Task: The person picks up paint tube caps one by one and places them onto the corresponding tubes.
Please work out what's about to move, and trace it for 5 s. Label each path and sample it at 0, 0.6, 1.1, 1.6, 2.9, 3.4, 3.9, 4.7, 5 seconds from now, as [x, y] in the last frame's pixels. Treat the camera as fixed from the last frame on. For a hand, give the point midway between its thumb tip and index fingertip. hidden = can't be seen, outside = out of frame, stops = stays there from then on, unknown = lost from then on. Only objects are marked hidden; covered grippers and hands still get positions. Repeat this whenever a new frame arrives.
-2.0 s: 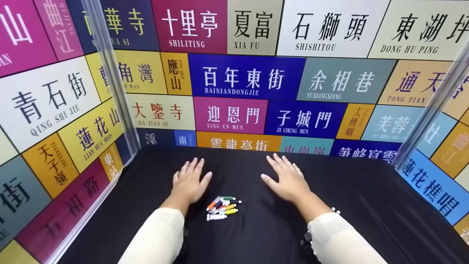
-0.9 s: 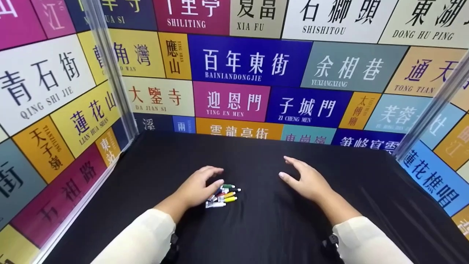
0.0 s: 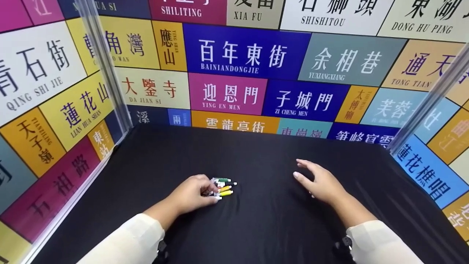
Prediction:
white paint tube: [214, 197] [212, 199] [213, 204] [213, 205] [220, 190] [227, 182] [229, 176] [242, 167] [243, 164]
small white tube cap: hidden [330, 197] [330, 197] [330, 197] [336, 187] [331, 179] [327, 173] [316, 165] [316, 164]
left hand: [222, 194] [218, 199] [218, 202] [218, 204] [223, 188] [232, 180] [234, 174] [247, 165] [249, 162]
right hand: [300, 164] [315, 170] [325, 173] [332, 182] [340, 185] [334, 176] [329, 169] [318, 163] [318, 160]

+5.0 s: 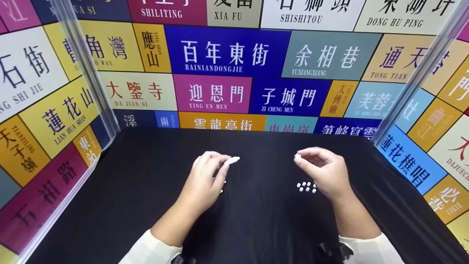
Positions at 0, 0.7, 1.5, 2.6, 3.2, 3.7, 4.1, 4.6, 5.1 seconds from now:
white paint tube: [229, 161] [239, 154] [244, 159] [259, 177] [265, 183] stops
small white tube cap: [298, 157] [294, 153] [290, 160] [286, 176] [283, 182] [281, 186] stops
left hand: [235, 159] [244, 152] [249, 156] [262, 174] [268, 181] [270, 184] stops
right hand: [301, 154] [298, 151] [295, 160] [290, 176] [288, 182] [285, 185] [284, 185] [285, 185] [288, 183]

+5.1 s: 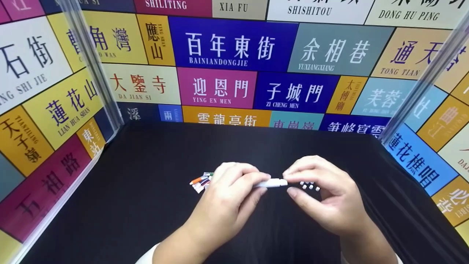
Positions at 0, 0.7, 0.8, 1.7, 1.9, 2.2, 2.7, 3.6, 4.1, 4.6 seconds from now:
white paint tube: [268, 183] [269, 184] [269, 184] [269, 184] [268, 183] [268, 184] [266, 180] [261, 199] [262, 215] [260, 221]
small white tube cap: [284, 182] [284, 184] [284, 184] [283, 184] [284, 182] [283, 183] [280, 178] [273, 199] [272, 215] [269, 222]
left hand: [273, 181] [273, 182] [273, 182] [273, 181] [273, 181] [273, 182] [271, 179] [266, 196] [264, 212] [262, 218]
right hand: [291, 180] [287, 181] [287, 181] [286, 182] [286, 180] [285, 181] [282, 177] [310, 148] [317, 154] [318, 163]

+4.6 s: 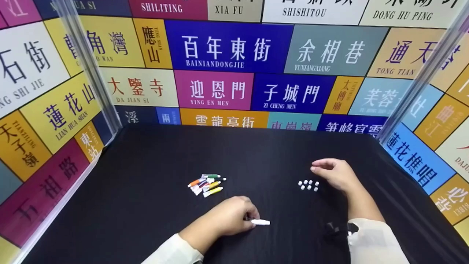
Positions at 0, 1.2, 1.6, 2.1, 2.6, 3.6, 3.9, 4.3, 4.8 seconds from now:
small white tube cap: [316, 189] [316, 188] [316, 186] [318, 183] [321, 181] [323, 173] [322, 173] [321, 170] [321, 165]
left hand: [260, 219] [260, 218] [260, 218] [258, 207] [249, 191] [227, 186] [224, 188] [220, 189] [219, 190]
right hand: [316, 164] [317, 181] [318, 181] [319, 179] [321, 176] [324, 169] [323, 168] [323, 165] [322, 161]

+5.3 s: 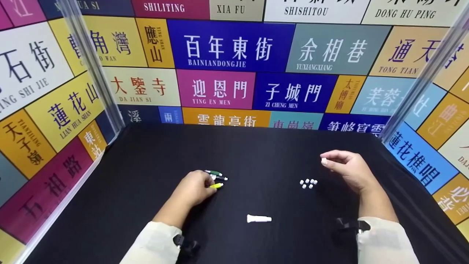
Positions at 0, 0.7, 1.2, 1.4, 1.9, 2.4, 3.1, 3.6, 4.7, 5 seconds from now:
yellow paint tube: [215, 186] [215, 176] [217, 169] [217, 167] [217, 163] [222, 158] [229, 158] [235, 160] [251, 173] [254, 175]
small white tube cap: [324, 160] [323, 152] [323, 149] [323, 149] [322, 149] [323, 151] [322, 159] [321, 164] [300, 165] [296, 168]
left hand: [219, 186] [220, 175] [223, 168] [223, 166] [223, 161] [227, 157] [234, 155] [241, 158] [258, 170] [260, 172]
right hand: [326, 156] [325, 147] [325, 146] [325, 146] [325, 148] [326, 150] [324, 156] [322, 160] [303, 164] [299, 167]

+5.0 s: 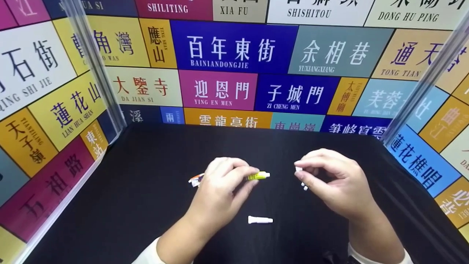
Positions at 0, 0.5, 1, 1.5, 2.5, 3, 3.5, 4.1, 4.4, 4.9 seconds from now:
yellow paint tube: [256, 176] [260, 180] [264, 184] [265, 186] stops
small white tube cap: [298, 169] [291, 175] [286, 180] [282, 186] stops
left hand: [262, 173] [267, 178] [270, 181] [270, 183] [272, 184] [270, 182] [272, 183] [270, 182] [271, 183] [272, 186]
right hand: [302, 168] [295, 175] [289, 180] [286, 184] [285, 186] [283, 184] stops

